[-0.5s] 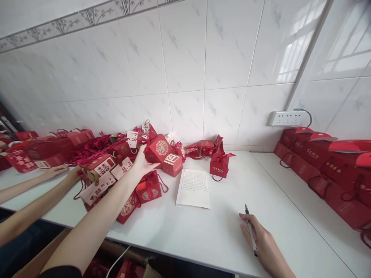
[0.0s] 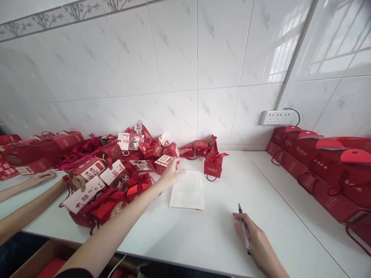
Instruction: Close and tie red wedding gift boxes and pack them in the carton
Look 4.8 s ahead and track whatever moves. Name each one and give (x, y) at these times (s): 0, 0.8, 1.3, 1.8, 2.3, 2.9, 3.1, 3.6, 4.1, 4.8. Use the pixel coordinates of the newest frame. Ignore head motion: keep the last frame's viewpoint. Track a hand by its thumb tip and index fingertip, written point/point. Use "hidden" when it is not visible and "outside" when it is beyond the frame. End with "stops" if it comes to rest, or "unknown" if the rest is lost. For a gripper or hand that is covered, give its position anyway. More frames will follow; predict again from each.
red hexagonal gift box with ribbon bow: (139, 186) (139, 186) (141, 190) (157, 214) (151, 222) (148, 224) (146, 225) (144, 226) (146, 223) (146, 235)
white open notebook: (187, 190) (214, 217) stops
black and clear pen: (244, 229) (245, 231) (245, 222) (246, 214) (246, 207) (238, 209) stops
left hand: (184, 169)/(181, 159) (189, 212)/(186, 192) (154, 186)/(134, 177) (163, 223)/(155, 190) (144, 209)/(140, 220) (146, 209)/(142, 220) (145, 229)/(142, 238) (156, 195)/(154, 199) (146, 205)/(142, 218) (145, 210)/(139, 225)

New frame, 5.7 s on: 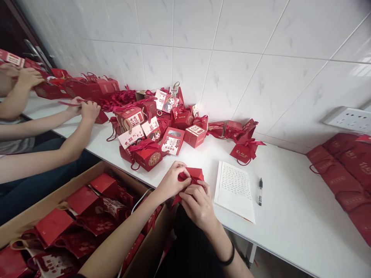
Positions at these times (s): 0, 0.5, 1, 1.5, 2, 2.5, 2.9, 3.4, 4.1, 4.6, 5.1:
red hexagonal gift box with ribbon bow: (191, 182) (189, 186) (192, 189) (194, 189) (195, 189) (196, 189) (198, 188) (201, 189) (202, 191) stops
left hand: (189, 178)/(189, 179) (190, 178)/(189, 176) (183, 171)/(180, 174) (185, 172)/(180, 181) (180, 175)/(177, 186) (182, 175)/(178, 186) (192, 178)/(194, 178) (198, 184)/(199, 185) (201, 184)/(202, 186) (202, 185)/(202, 187) (203, 183)/(202, 179)
right hand: (184, 195)/(179, 195) (187, 199)/(184, 194) (198, 176)/(200, 178) (199, 174)/(203, 181) (203, 175)/(209, 189) (212, 176)/(213, 187) (189, 208)/(188, 198) (197, 204)/(189, 201) (209, 219)/(205, 212) (214, 203)/(217, 221) (230, 184)/(226, 193)

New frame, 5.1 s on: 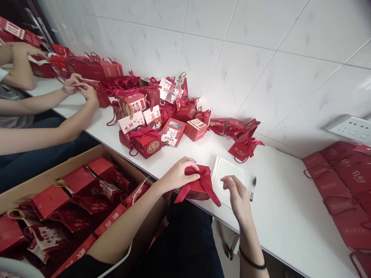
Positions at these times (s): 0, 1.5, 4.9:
red hexagonal gift box with ribbon bow: (197, 183) (201, 182) (208, 145)
left hand: (199, 175)/(198, 170) (192, 170)/(191, 174) (171, 143)/(171, 137)
right hand: (225, 177)/(220, 186) (198, 197)/(213, 167) (247, 191)/(244, 186)

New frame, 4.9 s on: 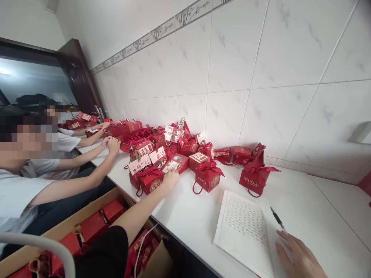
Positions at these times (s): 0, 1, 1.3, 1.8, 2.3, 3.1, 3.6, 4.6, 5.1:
red gift box with white cartoon flap: (176, 164) (194, 237) (193, 241) (184, 249) (186, 237) (186, 237) (185, 237) (177, 237) (92, 239)
left hand: (177, 179)/(177, 173) (187, 210)/(187, 192) (193, 204)/(186, 210) (191, 205)/(190, 214) (185, 211)/(198, 201) (188, 215)/(198, 205) (187, 212)/(198, 201) (165, 267)/(164, 221) (64, 275)/(84, 250)
right hand: (278, 243)/(276, 235) (198, 233)/(201, 228) (199, 230)/(204, 217) (190, 223)/(187, 214) (197, 215)/(196, 207) (196, 214)/(196, 218) (196, 215)/(194, 219) (203, 211)/(199, 209) (191, 239)/(194, 231)

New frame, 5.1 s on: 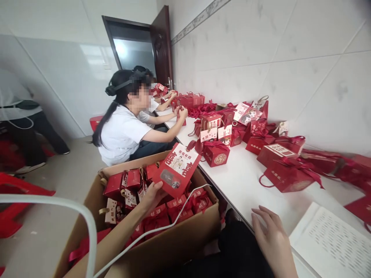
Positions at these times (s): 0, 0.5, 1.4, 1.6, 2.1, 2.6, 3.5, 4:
red gift box with white cartoon flap: (177, 170) (170, 179) (172, 175) (175, 175) (181, 172) (182, 169) (195, 173) (195, 173)
red hexagonal gift box with ribbon bow: (216, 154) (216, 154) (216, 154) (216, 154) (216, 154) (216, 154) (225, 155) (256, 185)
left hand: (164, 180)/(168, 174) (158, 192)/(158, 183) (164, 163)/(157, 165) (179, 162)/(166, 158) (186, 167)/(175, 165) (185, 168)/(179, 165) (220, 155)/(219, 148) (241, 169)/(239, 163)
right hand: (255, 214)/(253, 210) (255, 220)/(252, 216) (255, 217)/(250, 216) (254, 216)/(249, 215) (254, 216)/(249, 216) (255, 216)/(249, 214) (257, 212)/(248, 214) (269, 212)/(276, 199)

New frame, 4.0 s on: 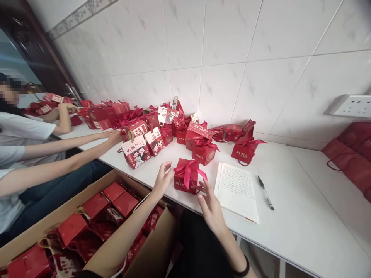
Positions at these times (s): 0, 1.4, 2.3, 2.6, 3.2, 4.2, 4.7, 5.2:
red hexagonal gift box with ribbon bow: (187, 176) (192, 192) (195, 190) (196, 190) (195, 190) (195, 192) (198, 193) (198, 193)
left hand: (173, 168)/(173, 163) (188, 180)/(191, 179) (189, 177)/(195, 182) (192, 180)/(195, 181) (192, 181)/(192, 184) (194, 182)/(194, 184) (197, 184)/(196, 186) (196, 183)/(196, 179)
right hand: (199, 193)/(202, 179) (207, 198)/(204, 215) (186, 196)/(189, 215) (187, 198)/(189, 213) (183, 201)/(186, 215) (207, 193)/(210, 212) (220, 191)/(221, 208) (204, 176)/(213, 188)

